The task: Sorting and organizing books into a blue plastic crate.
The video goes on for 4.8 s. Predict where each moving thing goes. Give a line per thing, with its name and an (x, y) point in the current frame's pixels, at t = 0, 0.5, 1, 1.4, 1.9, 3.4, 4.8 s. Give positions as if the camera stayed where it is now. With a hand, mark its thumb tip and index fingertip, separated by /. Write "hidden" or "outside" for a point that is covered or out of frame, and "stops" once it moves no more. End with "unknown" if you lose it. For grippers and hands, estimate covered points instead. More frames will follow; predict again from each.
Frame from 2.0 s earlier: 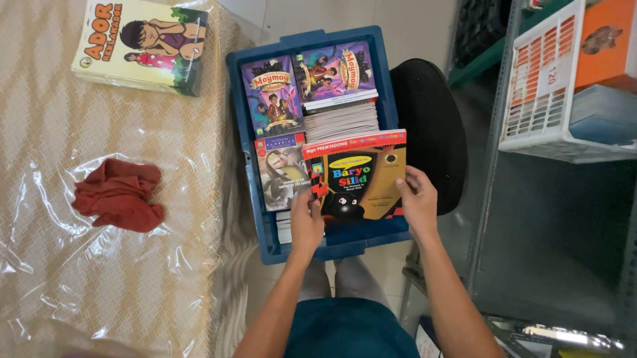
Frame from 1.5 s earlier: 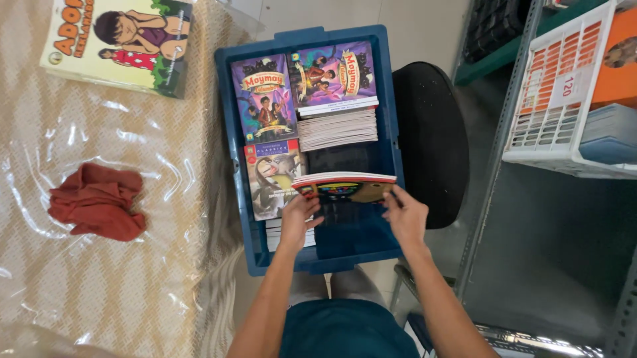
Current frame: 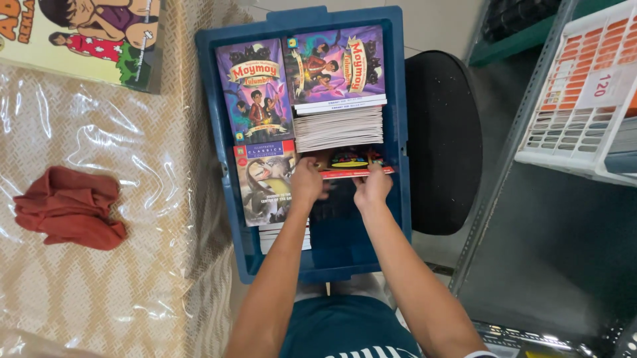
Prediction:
bunch of Baryo Silid books: (348, 165) (343, 169) (344, 162) (343, 160) (340, 163) hidden (382, 272)
left hand: (313, 163)/(317, 160) (315, 171)/(306, 179) (312, 156)/(318, 156) (305, 159)/(321, 162) (295, 162)/(319, 166) (302, 172)/(305, 160) outside/(186, 329)
right hand: (371, 164)/(372, 159) (362, 161)/(361, 159) (357, 152)/(358, 147) (366, 150)/(360, 147) (368, 155)/(356, 157) (362, 165)/(354, 160) (254, 299)/(247, 265)

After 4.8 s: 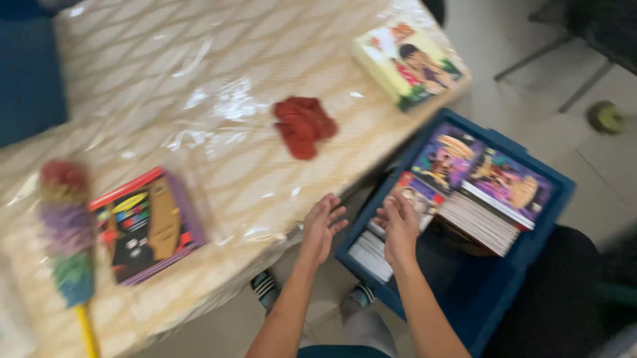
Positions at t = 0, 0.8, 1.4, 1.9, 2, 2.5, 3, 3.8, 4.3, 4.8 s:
bunch of Baryo Silid books: (141, 225) (186, 219) (189, 217) (189, 215) (190, 215) (185, 216) (184, 216) (184, 212) (182, 215) (181, 210)
left hand: (325, 204)/(331, 196) (168, 246)/(151, 239) (174, 247)/(161, 240) (174, 244)/(164, 241) (174, 243)/(165, 240) (171, 246)/(164, 239) (174, 247)/(154, 242) (167, 234)/(156, 240) (165, 239)/(147, 231) (167, 235)/(139, 227)
right hand: (390, 203)/(393, 192) (237, 201)/(241, 182) (237, 202)/(238, 188) (237, 201)/(241, 186) (236, 202)/(240, 186) stops

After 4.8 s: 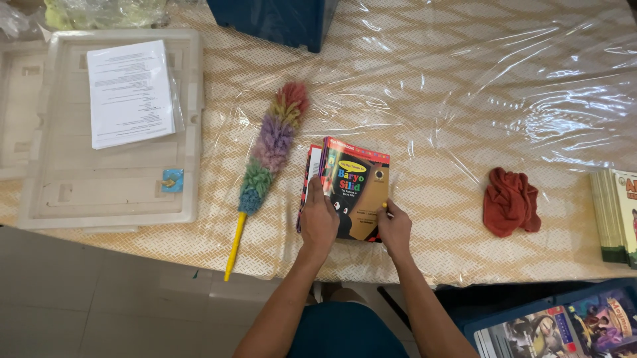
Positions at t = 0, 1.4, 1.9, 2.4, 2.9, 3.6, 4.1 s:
bunch of Baryo Silid books: (354, 190) (362, 190) (364, 182) (354, 188) (354, 188) (355, 198) (411, 269)
left hand: (326, 198)/(314, 176) (320, 195)/(310, 178) (323, 192)/(318, 181) (316, 194)/(312, 188) (299, 198)/(307, 192) (313, 204)/(308, 189) (369, 243)/(375, 231)
right hand: (381, 207)/(386, 197) (386, 196)/(399, 178) (392, 193)/(396, 181) (387, 192)/(390, 178) (388, 194)/(385, 189) (399, 209)/(400, 195) (453, 310)/(457, 297)

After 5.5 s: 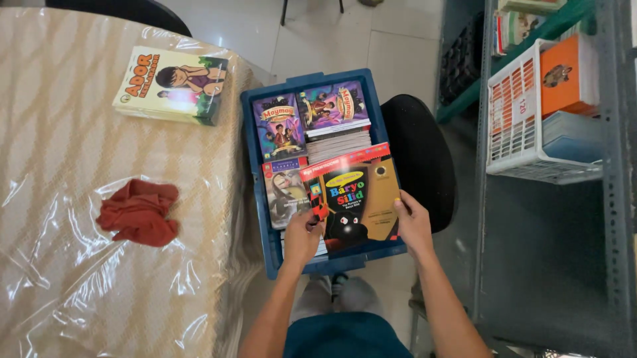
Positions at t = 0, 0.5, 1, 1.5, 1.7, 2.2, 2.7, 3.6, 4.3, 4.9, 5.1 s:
bunch of Baryo Silid books: (352, 198) (350, 180) (350, 158) (345, 155) (342, 146) (341, 165) (343, 162) (336, 154) (330, 152) hidden hidden
left hand: (322, 224)/(320, 213) (318, 197)/(318, 185) (311, 186)/(314, 171) (321, 193)/(310, 169) (312, 178)/(307, 164) (311, 190)/(307, 184) (322, 183)/(325, 179) (319, 168)/(319, 172) (303, 166)/(311, 166) (312, 185)/(314, 179) (312, 186)/(314, 181)
right hand: (396, 201)/(395, 192) (385, 182)/(385, 174) (388, 162)/(378, 163) (383, 156)/(370, 156) (380, 157)/(369, 156) (363, 170)/(372, 167) (374, 170)/(368, 168) (349, 161)/(348, 161) (353, 166)/(349, 159) (357, 174)/(351, 173) (356, 179)/(349, 180)

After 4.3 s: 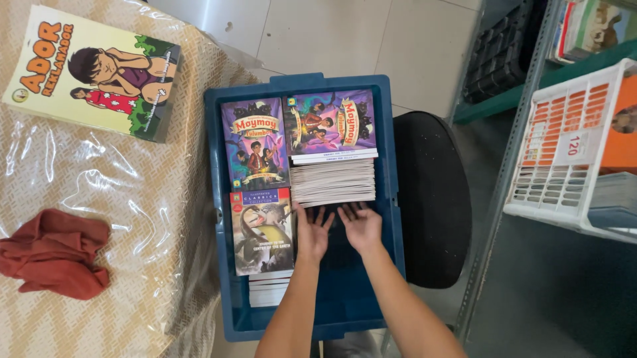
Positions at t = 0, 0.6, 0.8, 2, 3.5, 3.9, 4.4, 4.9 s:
bunch of Baryo Silid books: (334, 205) hidden hidden (339, 182) stops
left hand: (296, 207)/(306, 198) (304, 214)/(308, 205) (304, 218)/(308, 209) outside outside outside outside outside
right hand: (361, 209)/(357, 195) (363, 202)/(355, 197) (361, 211)/(351, 207) outside outside outside outside outside

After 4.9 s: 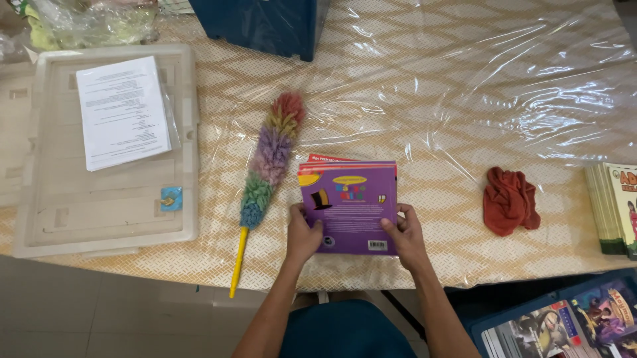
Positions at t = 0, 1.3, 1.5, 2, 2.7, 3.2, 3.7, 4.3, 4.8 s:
bunch of Baryo Silid books: (348, 208) (349, 190) (349, 187) (343, 189) (406, 262) outside outside outside outside
left hand: (317, 219)/(305, 204) (304, 200)/(304, 195) (300, 202)/(301, 193) (295, 204)/(295, 196) (348, 233)/(361, 222) (454, 333)/(473, 314) outside outside outside
right hand: (383, 219)/(389, 209) (383, 192)/(382, 187) (384, 190)/(384, 183) (381, 191)/(370, 187) (448, 273)/(436, 270) outside outside outside outside

